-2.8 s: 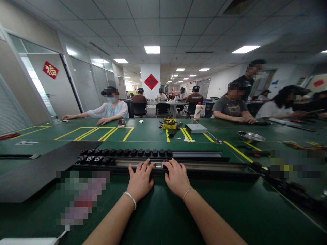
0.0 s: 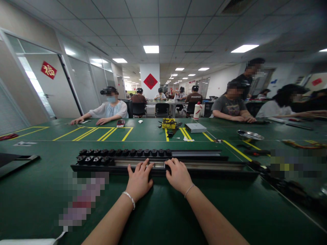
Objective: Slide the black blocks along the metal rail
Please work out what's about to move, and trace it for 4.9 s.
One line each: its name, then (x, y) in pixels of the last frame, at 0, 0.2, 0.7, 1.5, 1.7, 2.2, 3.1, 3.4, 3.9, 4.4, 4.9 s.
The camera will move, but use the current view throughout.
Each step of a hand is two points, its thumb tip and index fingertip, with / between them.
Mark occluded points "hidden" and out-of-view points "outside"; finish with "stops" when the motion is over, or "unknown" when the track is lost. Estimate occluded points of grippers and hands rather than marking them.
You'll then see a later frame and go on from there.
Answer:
right hand: (168, 171)/(165, 164) (169, 171)/(165, 164) (169, 170)/(165, 165) (169, 170)/(166, 165) (169, 170)/(166, 165) (169, 169)/(166, 165) (170, 165)/(165, 164) stops

